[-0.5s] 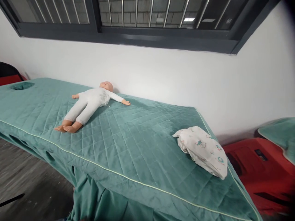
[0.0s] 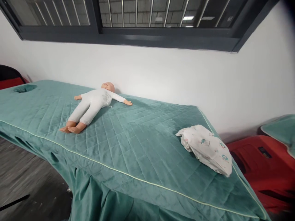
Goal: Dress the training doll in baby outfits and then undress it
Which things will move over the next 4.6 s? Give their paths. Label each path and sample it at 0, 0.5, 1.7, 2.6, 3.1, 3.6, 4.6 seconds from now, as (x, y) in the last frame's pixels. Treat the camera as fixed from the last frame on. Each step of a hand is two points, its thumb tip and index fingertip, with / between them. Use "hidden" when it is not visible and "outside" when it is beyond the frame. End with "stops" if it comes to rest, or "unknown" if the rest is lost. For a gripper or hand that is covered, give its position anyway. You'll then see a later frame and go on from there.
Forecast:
white printed baby shirt: (206, 149) (206, 149) (148, 126) (142, 124) (138, 120) (149, 126) (151, 129)
white printed baby pants: hidden hidden (145, 121) (138, 124) (149, 140) (176, 151) (221, 171)
left hand: (111, 191)/(116, 187) (127, 175)/(129, 173) (146, 136)/(139, 120) (131, 127)/(131, 121) (132, 129)/(136, 129) (144, 133)/(145, 130) (148, 102)/(150, 99)

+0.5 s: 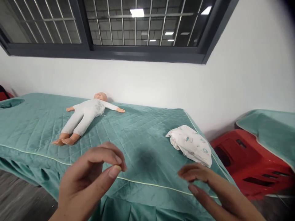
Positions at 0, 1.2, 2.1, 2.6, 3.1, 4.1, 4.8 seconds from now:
white printed baby shirt: (191, 145) (139, 130) (134, 129) (129, 125) (140, 130) (141, 132) (138, 140)
white printed baby pants: hidden (137, 126) (133, 130) (146, 141) (167, 148) (205, 160) (205, 160)
left hand: (119, 165)/(121, 164) (138, 139)/(131, 125) (124, 132)/(124, 127) (125, 134)/(129, 134) (136, 136)/(137, 134) (136, 109)/(138, 106) (112, 114)/(114, 114)
right hand: (191, 182)/(182, 171) (150, 124)/(145, 123) (150, 124)/(152, 114) (142, 143)/(143, 129) unknown

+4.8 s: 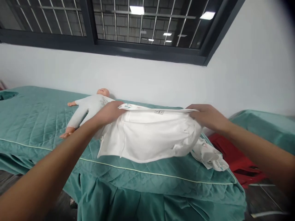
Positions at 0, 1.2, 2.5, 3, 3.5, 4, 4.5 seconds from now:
white printed baby shirt: (150, 134) (148, 132) (148, 125) (146, 124) (147, 123) (148, 123) (153, 125)
left hand: (126, 109)/(126, 109) (141, 120)/(138, 114) (143, 121)/(138, 117) (126, 131)/(131, 125) (118, 127)/(122, 124) (124, 124)/(125, 123) (136, 136)/(142, 127)
right hand: (191, 114)/(184, 113) (153, 121)/(159, 116) (150, 124)/(155, 119) (146, 131)/(148, 124) unknown

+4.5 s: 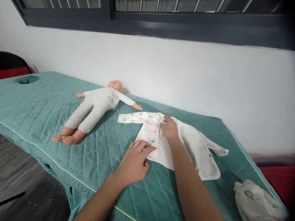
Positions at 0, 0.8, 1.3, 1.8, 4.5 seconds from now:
baby training doll: (101, 101) (101, 101) (101, 101) (101, 101) (167, 134)
left hand: (145, 158)/(156, 148) (134, 137)/(135, 132) (137, 140)/(141, 135) (134, 139)/(136, 134) unknown
right hand: (163, 123)/(163, 117) (160, 119)/(158, 117) (214, 140)/(221, 142) unknown

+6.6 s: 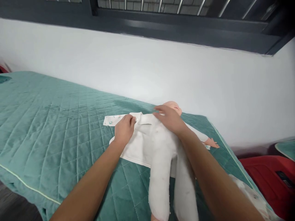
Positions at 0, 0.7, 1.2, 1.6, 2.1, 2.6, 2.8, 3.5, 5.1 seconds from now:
baby training doll: (168, 140) (167, 138) (162, 131) (159, 132) (156, 133) (154, 135) (155, 134) (155, 135) (147, 134)
white printed baby shirt: (141, 144) (142, 145) (144, 139) (151, 137) (151, 133) (150, 133) (153, 133) (174, 155) hidden
left hand: (134, 118)/(134, 121) (142, 119)/(140, 119) (155, 108)/(155, 114) (162, 113)/(160, 115) (149, 153)/(151, 140) (153, 156)/(156, 157) (155, 141)/(157, 141) (192, 130)/(191, 128) (183, 134)/(180, 133)
right hand: (156, 114)/(155, 110) (188, 125)/(189, 124) (180, 122)/(181, 118) unknown

